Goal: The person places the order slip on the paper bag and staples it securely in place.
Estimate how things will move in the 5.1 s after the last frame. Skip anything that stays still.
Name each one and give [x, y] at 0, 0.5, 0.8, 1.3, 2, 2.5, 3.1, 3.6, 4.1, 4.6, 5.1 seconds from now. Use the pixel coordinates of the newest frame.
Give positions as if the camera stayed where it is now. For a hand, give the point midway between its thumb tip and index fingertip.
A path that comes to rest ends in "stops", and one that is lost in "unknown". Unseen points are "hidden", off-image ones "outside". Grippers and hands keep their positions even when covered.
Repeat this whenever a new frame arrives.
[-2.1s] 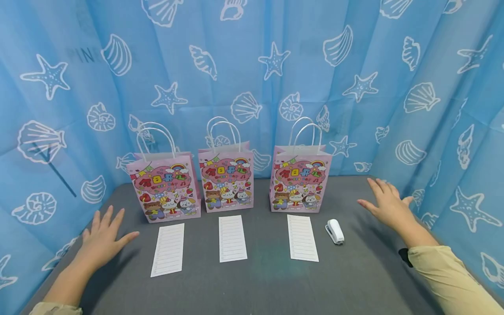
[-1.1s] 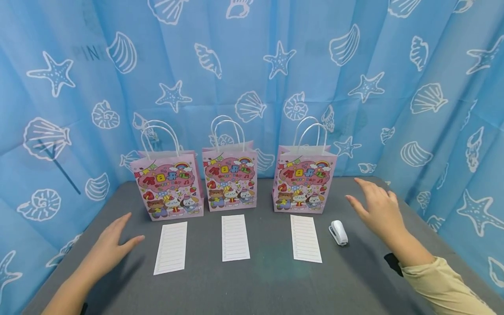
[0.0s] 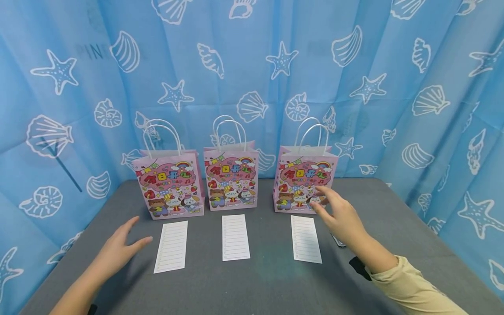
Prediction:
left hand: [150, 226] [154, 229] [157, 229] [159, 231] [160, 237] [160, 240] [162, 241] [166, 243] [168, 240] [170, 240] [171, 237]
right hand: [318, 195] [302, 200] [292, 203] [273, 206] [244, 218] [226, 228] [209, 232] [199, 233] [188, 236] [187, 239] [187, 241]

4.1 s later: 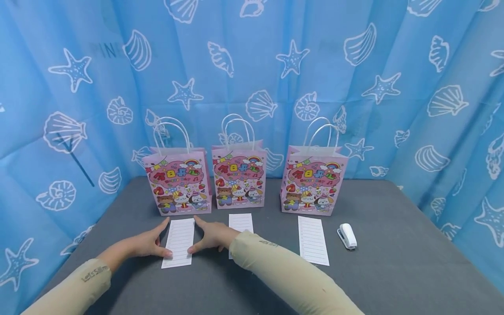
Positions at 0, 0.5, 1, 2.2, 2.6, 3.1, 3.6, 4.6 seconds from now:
white lined order slip: [179, 243] [179, 243] [178, 242] [182, 227] [184, 223] [186, 212] [187, 192] [182, 178]
left hand: [175, 236] [177, 237] [179, 234] [180, 218] [181, 213] [180, 204] [165, 175] [176, 153]
right hand: [195, 234] [194, 236] [194, 238] [203, 209] [201, 203] [202, 194] [201, 180] [194, 164]

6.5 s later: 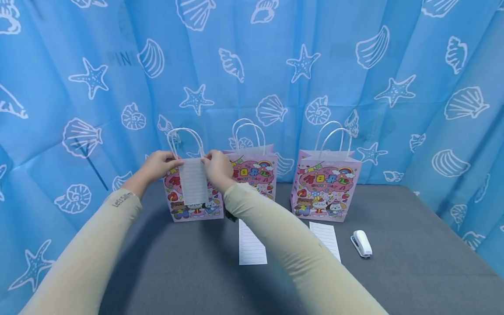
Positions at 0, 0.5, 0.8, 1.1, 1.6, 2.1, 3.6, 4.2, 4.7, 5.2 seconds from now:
right hand: [207, 159] [207, 161] [211, 152] [224, 143] [265, 139] [291, 142] [345, 171] [353, 187] [361, 202] unknown

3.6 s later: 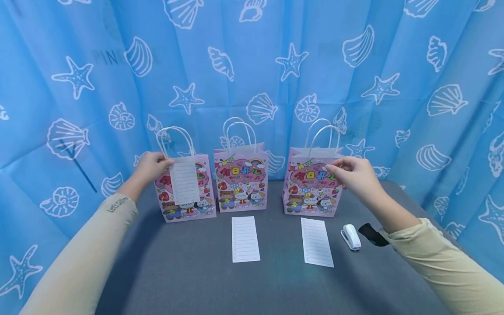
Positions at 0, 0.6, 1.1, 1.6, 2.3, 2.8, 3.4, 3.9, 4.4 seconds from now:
small white stapler: [351, 236] [351, 236] [351, 236] [351, 236] [350, 237] [348, 237] [342, 225] [338, 217] [332, 206]
right hand: [333, 167] [341, 183] [349, 197] unknown

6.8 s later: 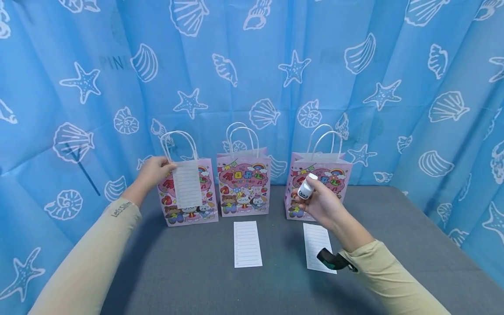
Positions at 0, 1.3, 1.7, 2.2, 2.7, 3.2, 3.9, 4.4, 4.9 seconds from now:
small white stapler: [307, 186] [266, 173] [252, 171] [233, 170] [214, 167] [200, 164] [184, 159] [181, 164] [182, 165]
right hand: [312, 177] [268, 173] [253, 171] [234, 170] [214, 167] [200, 165] [185, 162] [182, 166] [183, 167]

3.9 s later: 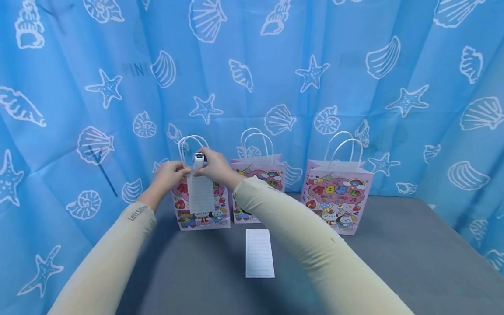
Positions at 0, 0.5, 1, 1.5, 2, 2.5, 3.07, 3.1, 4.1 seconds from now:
small white stapler: [198, 164] [195, 168] [196, 169] [198, 158] [233, 142] [263, 147] [286, 155] [288, 155] [326, 170]
left hand: [194, 170] [194, 170] [194, 171] [194, 170] [190, 161] [181, 165] [183, 174] [184, 175] [197, 193]
right hand: [199, 166] [196, 170] [197, 171] [198, 160] [230, 144] [262, 146] [285, 154] [287, 155] [325, 168]

